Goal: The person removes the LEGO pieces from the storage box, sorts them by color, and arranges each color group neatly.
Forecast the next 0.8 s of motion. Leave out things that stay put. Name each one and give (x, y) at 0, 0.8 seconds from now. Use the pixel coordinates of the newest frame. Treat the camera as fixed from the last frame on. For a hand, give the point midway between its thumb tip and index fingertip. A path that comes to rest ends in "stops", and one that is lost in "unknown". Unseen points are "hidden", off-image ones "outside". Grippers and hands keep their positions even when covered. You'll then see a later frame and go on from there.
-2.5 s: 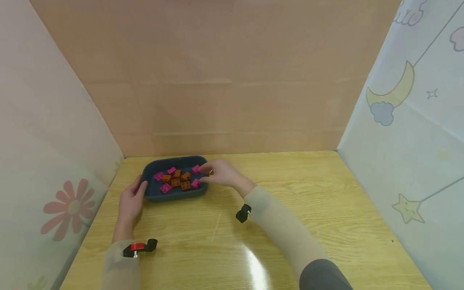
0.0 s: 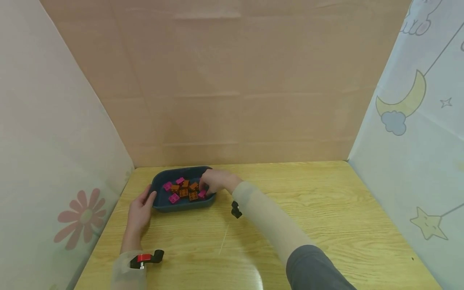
right hand: (205, 196) (204, 186)

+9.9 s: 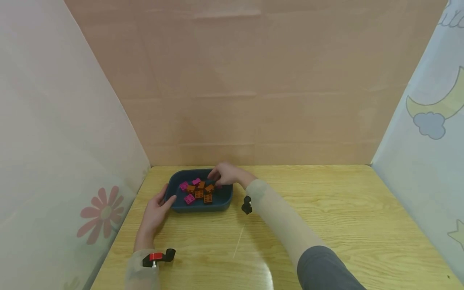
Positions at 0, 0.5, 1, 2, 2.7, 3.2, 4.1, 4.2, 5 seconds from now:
pink LEGO brick: hidden hidden (216, 182) (215, 182) (214, 177) (216, 178) (225, 181) (226, 180) (250, 178)
right hand: (214, 184) (214, 186) (214, 184) (214, 184) (214, 179) (216, 180) (225, 183) (227, 183) (251, 180)

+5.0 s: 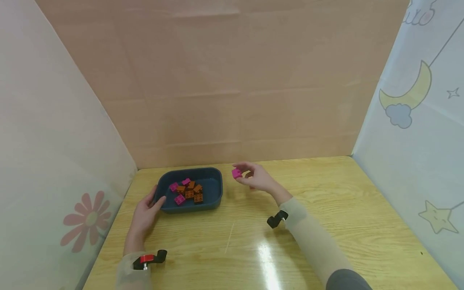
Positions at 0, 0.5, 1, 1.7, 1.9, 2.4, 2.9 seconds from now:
pink LEGO brick: (236, 173) (251, 174) (263, 178) (264, 182) stops
right hand: (238, 175) (253, 175) (265, 180) (266, 184) stops

